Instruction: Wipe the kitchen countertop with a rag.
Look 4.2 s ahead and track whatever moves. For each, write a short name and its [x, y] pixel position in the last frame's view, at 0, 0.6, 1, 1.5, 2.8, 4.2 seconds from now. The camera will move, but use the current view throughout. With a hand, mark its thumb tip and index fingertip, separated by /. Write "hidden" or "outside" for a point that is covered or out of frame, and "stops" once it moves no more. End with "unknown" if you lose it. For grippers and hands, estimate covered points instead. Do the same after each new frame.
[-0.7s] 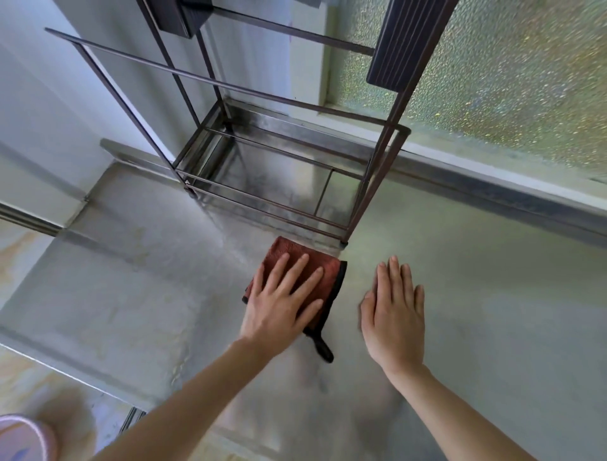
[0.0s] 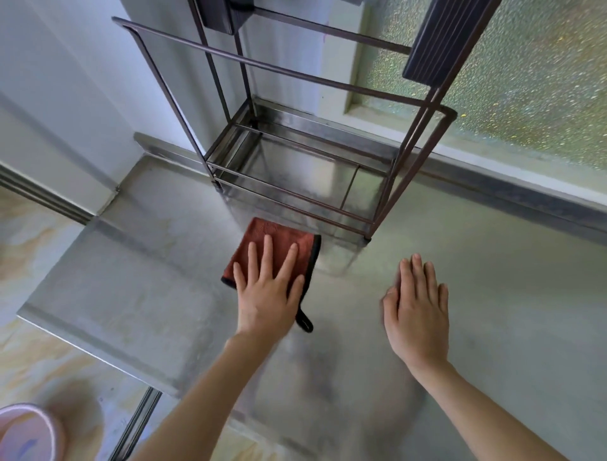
red rag with black trim: [273, 260] [246, 302] [235, 297] [265, 342] [207, 326] [147, 282]
left hand: [301, 276]/[294, 246] [275, 321]/[266, 287] [262, 316]/[253, 285] [295, 357]/[279, 325] [218, 337]/[215, 309] [47, 290]/[56, 267]
right hand: [396, 288]/[406, 266] [396, 289]/[407, 265] [395, 290]/[408, 265] [385, 296]/[395, 267] [302, 318]/[304, 291] [114, 276]/[144, 249]

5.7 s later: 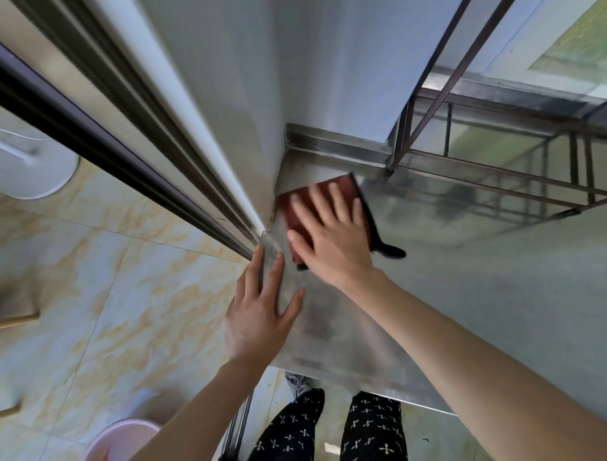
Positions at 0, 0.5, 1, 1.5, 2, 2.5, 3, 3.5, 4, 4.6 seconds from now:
red rag with black trim: [325, 219] [315, 204] [446, 255] [455, 348] [483, 378] [551, 404] [574, 423] outside hidden hidden
left hand: [301, 289]/[282, 253] [302, 289]/[283, 256] [290, 291]/[284, 254] [313, 333]/[313, 298] [367, 353]/[360, 314] [471, 381]/[459, 354] [556, 391]/[546, 381] outside unknown
right hand: [293, 230]/[299, 197] [283, 210]/[292, 178] [412, 242]/[430, 215] [415, 338]/[439, 307] [439, 361]/[466, 330] [561, 396]/[578, 364] outside outside unknown

